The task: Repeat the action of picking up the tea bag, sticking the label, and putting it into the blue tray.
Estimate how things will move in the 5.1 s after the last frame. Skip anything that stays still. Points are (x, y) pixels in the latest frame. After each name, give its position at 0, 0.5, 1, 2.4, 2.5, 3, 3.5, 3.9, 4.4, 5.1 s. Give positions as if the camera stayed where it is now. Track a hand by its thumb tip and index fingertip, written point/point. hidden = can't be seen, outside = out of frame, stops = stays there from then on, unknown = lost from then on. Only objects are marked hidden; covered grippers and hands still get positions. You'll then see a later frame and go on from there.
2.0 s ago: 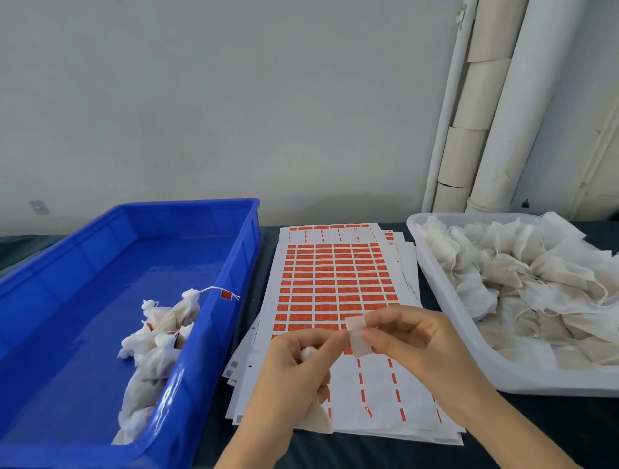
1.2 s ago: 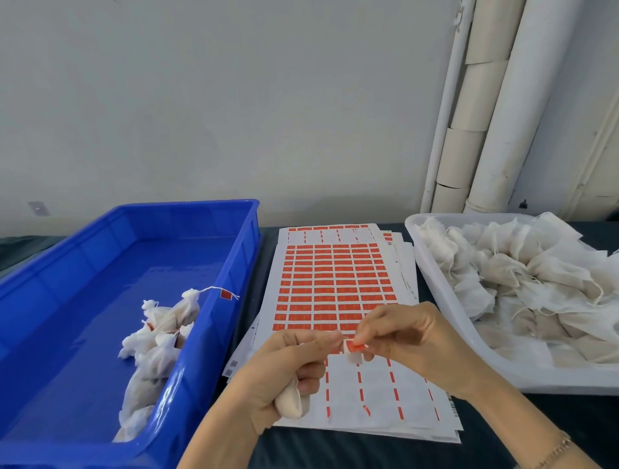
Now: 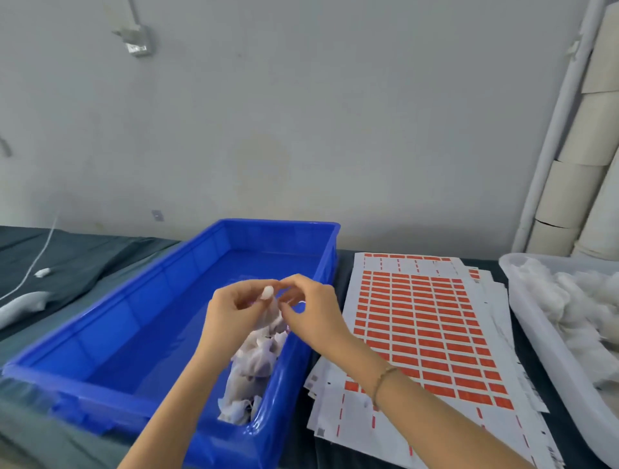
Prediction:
white tea bag: hidden hidden outside outside (560, 329) (453, 353) (469, 372) (465, 373) (425, 342) (450, 356)
left hand: (272, 291)/(280, 288) (383, 297)/(396, 288) outside outside (569, 314)/(555, 322) (472, 325)/(456, 296) (476, 325)/(476, 327) (470, 337)/(468, 341) (424, 315)/(444, 313) (447, 333)/(462, 338)
right hand: (277, 301)/(275, 283) (376, 299)/(369, 287) outside outside (591, 281)/(585, 279) (450, 290)/(445, 290) (478, 282)/(473, 290) (505, 270)/(485, 277) (496, 334)/(492, 337) (476, 333)/(474, 328)

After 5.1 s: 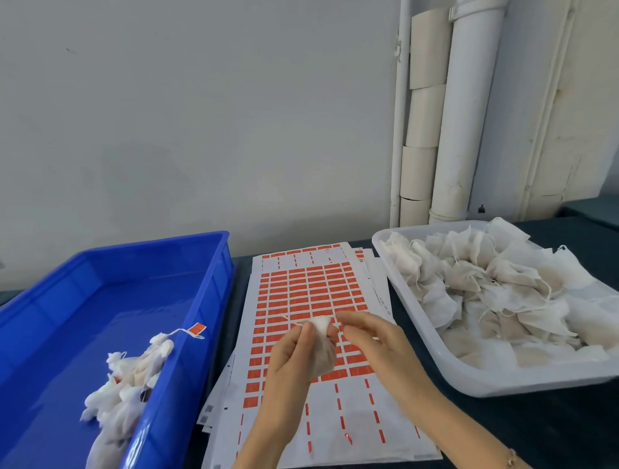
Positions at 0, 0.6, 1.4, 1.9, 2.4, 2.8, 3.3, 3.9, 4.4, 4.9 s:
white tea bag: (322, 346) (324, 346) (329, 352) (332, 360) (334, 356) (326, 360) (330, 380) (265, 419) (242, 408) hidden
left hand: (315, 326)/(332, 325) (320, 324)/(323, 332) (322, 331)/(332, 333) (335, 334)/(333, 325) (334, 329)/(348, 331) (324, 333)/(329, 327) (317, 326)/(343, 343) (255, 358)/(265, 349) (261, 389)/(264, 383) (292, 405)/(279, 378)
right hand: (341, 317)/(338, 313) (341, 326)/(348, 320) (333, 337)/(335, 336) (342, 347)/(341, 325) (337, 342)/(333, 321) (329, 334)/(333, 331) (322, 310)/(325, 314) (306, 371)/(302, 349) (300, 446)/(301, 365) (300, 429)/(303, 373)

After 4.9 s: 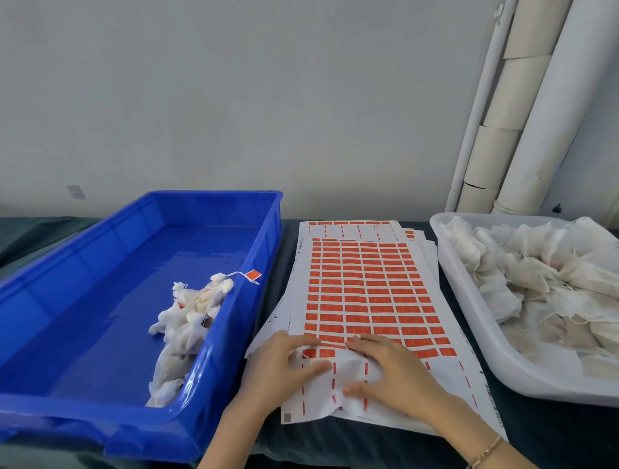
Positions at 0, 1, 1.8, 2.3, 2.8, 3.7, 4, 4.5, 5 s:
white tea bag: hidden hidden (283, 384) (288, 383) (284, 385) (294, 386) (304, 377) (307, 374) (326, 363)
red sticker label: (326, 353) (326, 353) (326, 345) (325, 341) (325, 339) (343, 323) (341, 336) (369, 321) (371, 324)
left hand: (335, 360)/(323, 334) (332, 355)/(317, 342) (318, 347)/(318, 341) (317, 344)/(319, 337) (316, 346)/(317, 339) (291, 332)/(298, 329) (304, 314)/(311, 312) (337, 327)/(337, 332) (363, 328)/(360, 325)
right hand: (338, 384)/(344, 335) (330, 363)/(327, 350) (316, 349)/(312, 331) (318, 342)/(310, 334) (315, 340)/(312, 338) (349, 315)/(339, 312) (341, 322)/(324, 314) (368, 307)/(351, 306) (367, 312)/(367, 308)

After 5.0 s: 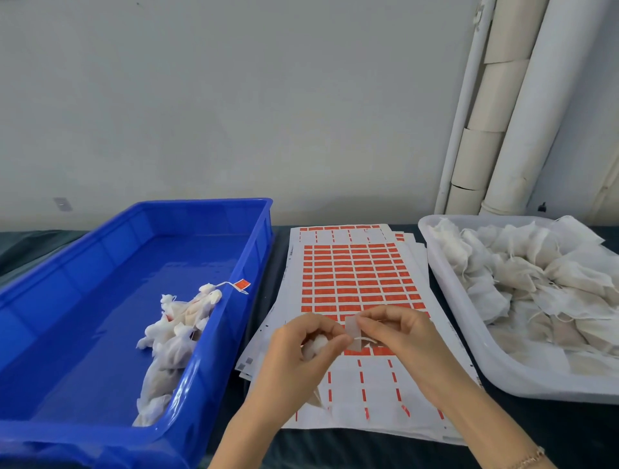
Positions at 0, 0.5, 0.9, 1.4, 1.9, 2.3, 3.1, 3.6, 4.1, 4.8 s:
white tea bag: (314, 372) (310, 372) (308, 372) (307, 373) (306, 387) (304, 404) (294, 405) (292, 404) (273, 408) (178, 266)
red sticker label: (353, 334) (354, 336) (348, 336) (345, 334) (347, 341) (352, 345) (349, 357) (346, 360) (315, 347) (199, 258)
left hand: (351, 336)/(348, 332) (346, 333)/(342, 332) (341, 332)/(341, 334) (339, 332)/(340, 333) (342, 336)/(343, 341) (347, 337)/(356, 341) (341, 349)/(353, 358) (340, 347)/(349, 362) (317, 337)/(317, 332) (180, 253)/(181, 248)
right hand: (356, 319)/(355, 315) (355, 320)/(354, 317) (367, 311)/(346, 310) (355, 330)/(355, 330) (356, 327)/(351, 318) (353, 334)/(351, 328) (359, 353)/(345, 346) (355, 358)/(340, 351) (312, 338)/(312, 336) (173, 255)/(191, 272)

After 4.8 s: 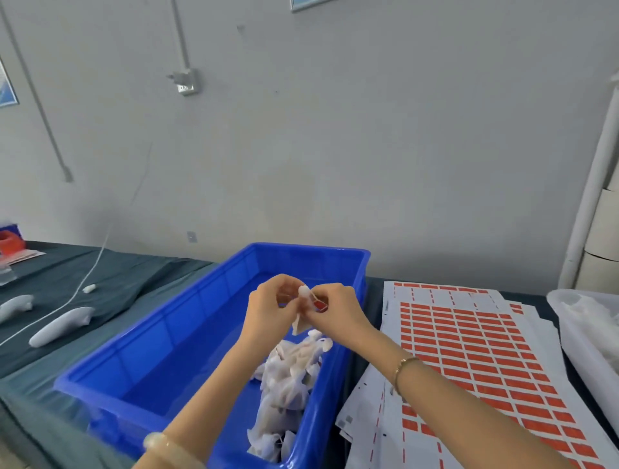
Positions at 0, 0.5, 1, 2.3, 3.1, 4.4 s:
white tea bag: (302, 309) (306, 333) hidden hidden hidden hidden
white tea bag: hidden hidden hidden outside (580, 348) (501, 429)
left hand: (303, 298)/(307, 294) (302, 316)/(306, 313) (481, 303)/(498, 300) outside (579, 322)/(557, 318) (510, 369)/(495, 376)
right hand: (298, 299)/(312, 317) (310, 315)/(312, 317) (480, 327)/(477, 295) outside outside/(605, 310) (518, 376)/(523, 373)

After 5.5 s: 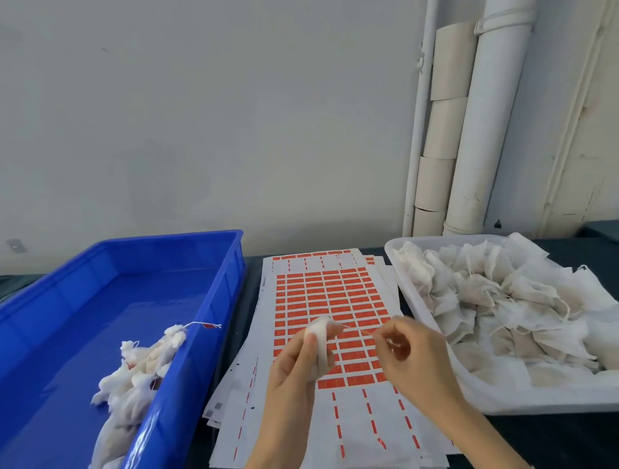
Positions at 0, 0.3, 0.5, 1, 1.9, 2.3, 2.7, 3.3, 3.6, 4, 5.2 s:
white tea bag: (319, 346) (338, 343) (323, 348) (332, 356) (347, 356) (340, 359) (343, 391) (302, 430) hidden hidden hidden
top sheet of red labels: (327, 324) (327, 324) (327, 324) (327, 324) (327, 324) (327, 324) (327, 324) (327, 324) (329, 327) (326, 326) (313, 337)
left hand: (320, 331)/(338, 324) (342, 359)/(346, 333) (321, 335)/(339, 334) (324, 338)/(327, 342) (344, 347)/(348, 338) (338, 349)/(339, 337) (334, 340)/(362, 346) (307, 375)/(316, 380) (294, 379)/(306, 388) (314, 394)/(300, 357) (391, 393)/(386, 367)
right hand: (366, 339)/(371, 338) (341, 369)/(342, 375) (351, 347)/(344, 348) (335, 350)/(340, 345) (349, 360)/(353, 341) (356, 339)/(361, 330) (347, 324)/(350, 323) (381, 448)/(363, 386) outside/(375, 387) (406, 451)/(386, 412) (392, 395)/(380, 382)

